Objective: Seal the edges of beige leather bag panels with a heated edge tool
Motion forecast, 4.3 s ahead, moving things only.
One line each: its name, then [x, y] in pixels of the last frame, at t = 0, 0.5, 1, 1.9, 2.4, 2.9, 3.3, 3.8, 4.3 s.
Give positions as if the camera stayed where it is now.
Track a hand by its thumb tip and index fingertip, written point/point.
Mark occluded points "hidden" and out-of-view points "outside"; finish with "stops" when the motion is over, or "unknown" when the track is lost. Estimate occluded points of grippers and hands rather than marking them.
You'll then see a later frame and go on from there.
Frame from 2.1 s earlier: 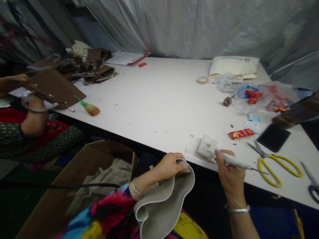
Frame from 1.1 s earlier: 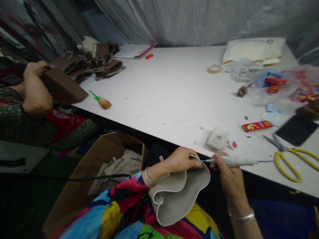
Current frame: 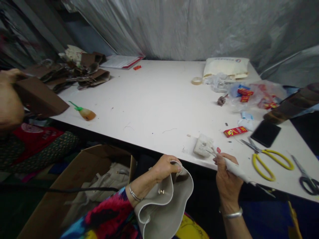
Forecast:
beige leather bag: [164, 202] [164, 208] [165, 210] [164, 210] [162, 211] [161, 215] [160, 218] [157, 221] [158, 222]
white wrapped edge tool with metal tip: [235, 169] [224, 158] [221, 178] [209, 183] [215, 210] [190, 195] [191, 194] [190, 198] [191, 199]
left hand: [183, 170]/[181, 169] [178, 176]/[176, 174] [178, 179]/[176, 176] [178, 177]/[177, 173] [176, 176]/[175, 173] [176, 178]/[177, 175] [175, 182]/[174, 176] [174, 184]/[172, 178] [175, 185]/[173, 180]
right hand: [220, 156]/[218, 157] [210, 151]/[211, 151] [197, 171]/[196, 174] [186, 176]/[186, 179] [191, 189]/[186, 183] [176, 183]/[180, 176] [175, 183]/[178, 178] stops

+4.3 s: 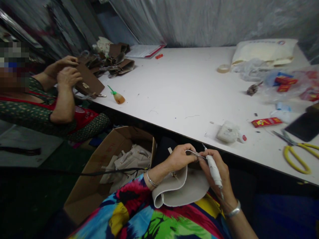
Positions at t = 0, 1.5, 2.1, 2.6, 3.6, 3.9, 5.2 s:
beige leather bag: [182, 183] [184, 184] [183, 183] [183, 184] [183, 185] [183, 183] [171, 150]
white wrapped edge tool with metal tip: [214, 171] [213, 170] [214, 170] [212, 170] [213, 172] [213, 171] [238, 183]
left hand: [198, 159]/[195, 156] [196, 156]/[198, 156] [197, 159]/[196, 155] [197, 158]/[195, 156] [198, 159]/[196, 156] [197, 159]/[195, 156] [146, 135]/[145, 135]
right hand: [200, 158]/[203, 155] [201, 158]/[203, 156] [200, 158]/[203, 156] [201, 159]/[201, 155] [200, 159]/[202, 157] [200, 158]/[202, 156] [216, 161]/[223, 155]

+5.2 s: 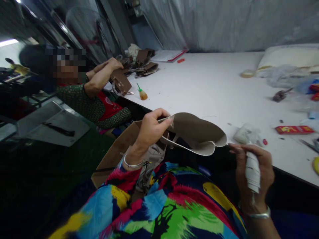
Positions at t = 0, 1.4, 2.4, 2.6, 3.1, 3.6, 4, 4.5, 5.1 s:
beige leather bag: [192, 135] [183, 141] [182, 156] [185, 158] [175, 147] [183, 163] [197, 172] [198, 169] [199, 169]
white wrapped edge tool with metal tip: [252, 171] [203, 151] [223, 156] [223, 154] [238, 161] [270, 177] [290, 172] [284, 149] [276, 145]
left hand: [172, 120]/[171, 120] [168, 139]/[164, 135] [201, 147]/[211, 138] [207, 143]/[211, 137] [187, 120]/[184, 119] [210, 140]/[207, 139] [226, 159]/[223, 157] stops
right hand: [232, 150]/[239, 147] [198, 143]/[198, 139] [205, 141]/[214, 138] [209, 138]/[218, 136] [225, 142]/[230, 142] [260, 156]/[255, 153] [269, 149]/[265, 151] [268, 137]/[265, 140] [259, 134]/[258, 138]

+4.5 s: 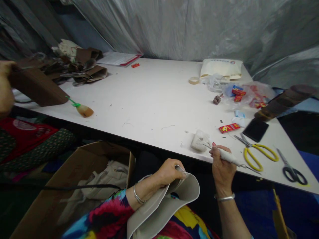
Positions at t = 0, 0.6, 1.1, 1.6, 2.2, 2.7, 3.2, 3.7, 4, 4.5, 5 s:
white wrapped edge tool with metal tip: [228, 157] [222, 153] [223, 164] [217, 171] [214, 176] [235, 167] [219, 155] [224, 161] [216, 168] [210, 167] [206, 174]
left hand: [187, 178]/[185, 174] [187, 176]/[185, 173] [189, 179]/[187, 175] [189, 182]/[188, 178] [187, 179]/[185, 176] [185, 177]/[184, 176] [179, 168]/[178, 166] [178, 169]/[176, 166] [179, 170]/[177, 167] [179, 171]/[178, 165] [177, 166]/[175, 161]
right hand: [215, 147]/[215, 148] [209, 145]/[209, 146] [207, 157]/[205, 161] [199, 167]/[199, 173] [196, 169]/[194, 175] [218, 154]/[215, 155] [207, 147]/[208, 147] [207, 151]/[208, 151] [197, 162]/[195, 166] [192, 162]/[191, 166] [186, 167]/[186, 169]

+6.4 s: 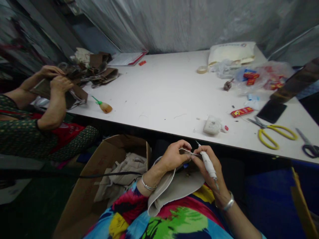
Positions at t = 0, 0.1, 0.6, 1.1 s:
beige leather bag: [177, 182] [178, 184] [176, 189] [176, 186]
white wrapped edge tool with metal tip: [208, 165] [209, 168] [212, 177] [208, 174]
left hand: [191, 158]/[191, 151] [192, 159]/[191, 152] [195, 166]/[194, 157] [191, 162]/[190, 153]
right hand: [193, 156]/[196, 155] [194, 158]/[197, 156] [197, 166]/[199, 164] [195, 165]/[198, 159]

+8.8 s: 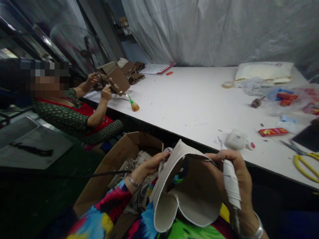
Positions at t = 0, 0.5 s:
beige leather bag: [184, 189] [191, 185]

